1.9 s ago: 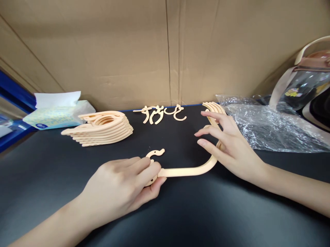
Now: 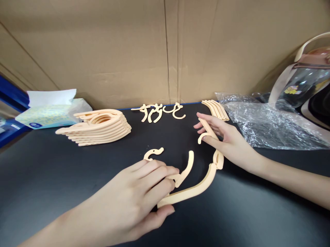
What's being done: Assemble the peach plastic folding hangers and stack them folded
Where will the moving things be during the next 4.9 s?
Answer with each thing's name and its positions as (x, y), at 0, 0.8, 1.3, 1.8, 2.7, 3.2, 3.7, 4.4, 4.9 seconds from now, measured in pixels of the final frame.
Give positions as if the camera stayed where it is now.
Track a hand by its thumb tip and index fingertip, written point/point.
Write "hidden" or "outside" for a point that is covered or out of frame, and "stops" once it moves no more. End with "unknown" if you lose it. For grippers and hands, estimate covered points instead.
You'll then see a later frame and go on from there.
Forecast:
peach folding hanger body with hook: (210, 168) (201, 172) (193, 158) (196, 167) (179, 173) (171, 166) (160, 158) (159, 157) (158, 157)
peach hanger end piece: (180, 177) (169, 163) (165, 150) (170, 154) (172, 147) (179, 149) (167, 138) (161, 137) (160, 137)
peach hanger end piece: (150, 154) (150, 154) (150, 154) (143, 164) hidden hidden (128, 204) (132, 183) (180, 223)
left hand: (171, 201)/(176, 193) (159, 165)/(154, 167) (144, 158)/(149, 151) (146, 162)/(147, 151) (167, 180)/(170, 157) (170, 188)/(173, 159) (157, 167)/(163, 144) (116, 164)/(131, 166) (145, 214)/(153, 223)
right hand: (202, 136)/(196, 116) (196, 149)/(185, 129) (195, 139)/(195, 131) (189, 148)/(199, 152) (197, 157)/(188, 158) (190, 164)/(187, 162) (193, 174)/(182, 166) (194, 168)/(184, 162) (197, 190)/(189, 173)

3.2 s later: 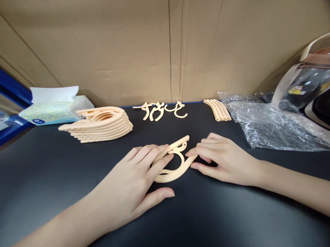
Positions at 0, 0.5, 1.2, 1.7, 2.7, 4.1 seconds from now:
peach folding hanger body with hook: (173, 165) (162, 156) stops
peach hanger end piece: (180, 148) (169, 136) (163, 135) (162, 135) (161, 134) (163, 138)
peach hanger end piece: hidden (130, 201) (133, 180) (181, 220) (206, 134) (196, 138)
left hand: (171, 186)/(174, 158) (159, 165)/(165, 143) (118, 161)/(133, 163) (147, 210)/(154, 220) (161, 165)/(166, 151) (164, 168)/(176, 156)
right hand: (192, 163)/(188, 160) (194, 173)/(184, 165) (196, 167)/(186, 160) (198, 189)/(190, 171) (207, 140)/(201, 140) (197, 142)/(187, 138)

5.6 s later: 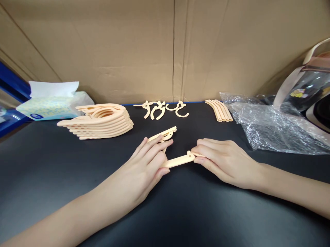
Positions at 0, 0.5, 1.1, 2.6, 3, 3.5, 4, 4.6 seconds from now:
peach hanger end piece: (168, 136) (168, 138) (169, 138) (173, 137) (173, 138) (174, 140) (175, 141) (167, 134)
peach hanger end piece: (198, 154) (198, 156) (199, 160) (200, 158) (201, 158) (203, 163) (204, 166) (202, 162)
left hand: (165, 167)/(168, 168) (165, 168)/(168, 169) (163, 169)/(167, 172) (165, 168)/(167, 170) (165, 168)/(168, 168) (166, 168)/(168, 170) (167, 169)/(168, 171) (165, 170)/(163, 161)
right hand: (195, 157)/(194, 158) (195, 158)/(196, 161) (195, 161)/(199, 162) (193, 164)/(202, 165) (194, 163)/(203, 165) (194, 165)/(205, 165) (195, 163)/(207, 166) (200, 162)/(197, 165)

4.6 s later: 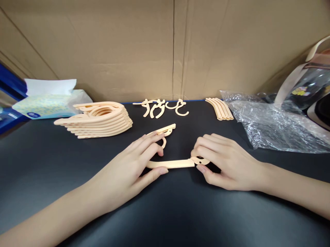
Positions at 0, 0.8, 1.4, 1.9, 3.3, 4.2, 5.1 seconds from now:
peach folding hanger body with hook: (162, 153) (157, 152) (159, 151) (159, 151) (165, 154) (166, 153) (181, 154)
peach hanger end piece: (167, 132) (156, 123) (156, 124) (156, 124) (170, 133) (175, 140) (171, 138)
peach hanger end piece: (202, 161) (176, 160) (180, 166) (180, 166) (188, 157) (184, 148) (183, 137)
left hand: (165, 169)/(163, 160) (168, 176)/(162, 136) (167, 174)/(163, 134) (167, 173)/(163, 133) (165, 172)/(171, 143) (160, 159)/(164, 139) (155, 158)/(169, 146)
right hand: (200, 162)/(197, 165) (199, 169)/(186, 173) (196, 189)/(188, 174) (197, 186)/(189, 176) (197, 162)/(185, 155) (196, 163)/(188, 159) (193, 159)/(189, 144)

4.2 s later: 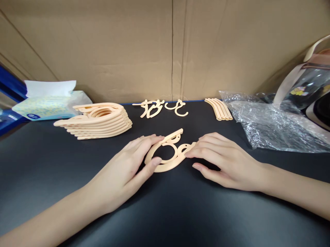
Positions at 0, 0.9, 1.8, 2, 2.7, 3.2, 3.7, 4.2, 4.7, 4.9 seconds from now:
peach folding hanger body with hook: (165, 153) (180, 154) (188, 147) (187, 153) (178, 159) (179, 162) (178, 162) (144, 113) (90, 102) (88, 108)
peach hanger end piece: (174, 140) (170, 139) (172, 137) (170, 142) (163, 152) (162, 153) (162, 154) (115, 127) (70, 100) (68, 104)
peach hanger end piece: (184, 148) (182, 137) (169, 147) (171, 156) (160, 167) (159, 170) (159, 170) (119, 131) (65, 108) (66, 112)
left hand: (160, 160)/(164, 139) (154, 158)/(168, 146) (154, 171)/(181, 162) (161, 170)/(176, 151) (166, 174)/(171, 143) (168, 179)/(171, 141) (165, 172)/(172, 141) (136, 136)/(124, 80) (79, 111)/(85, 90) (78, 117)/(83, 97)
right hand: (195, 164)/(187, 159) (192, 159)/(189, 144) (189, 164)/(185, 131) (193, 168)/(186, 134) (193, 161)/(202, 162) (193, 164)/(199, 168) (193, 161)/(202, 169) (209, 131)/(196, 148) (198, 142)/(194, 157) (195, 144)/(194, 157)

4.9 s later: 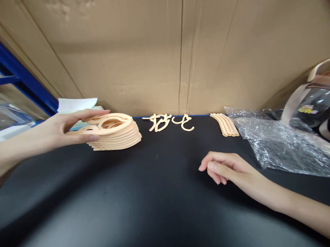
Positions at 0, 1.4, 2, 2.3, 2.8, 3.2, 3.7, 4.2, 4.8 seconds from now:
peach hanger end piece: (94, 121) (100, 122) stops
peach hanger end piece: (92, 128) (98, 130) stops
left hand: (102, 132)/(105, 114) (102, 134)/(106, 115) (102, 135)/(106, 116) (97, 138)/(102, 114) (99, 138)/(103, 114) (101, 137)/(104, 114) (100, 136)/(104, 114) (101, 139)/(104, 113) (101, 140)/(103, 111)

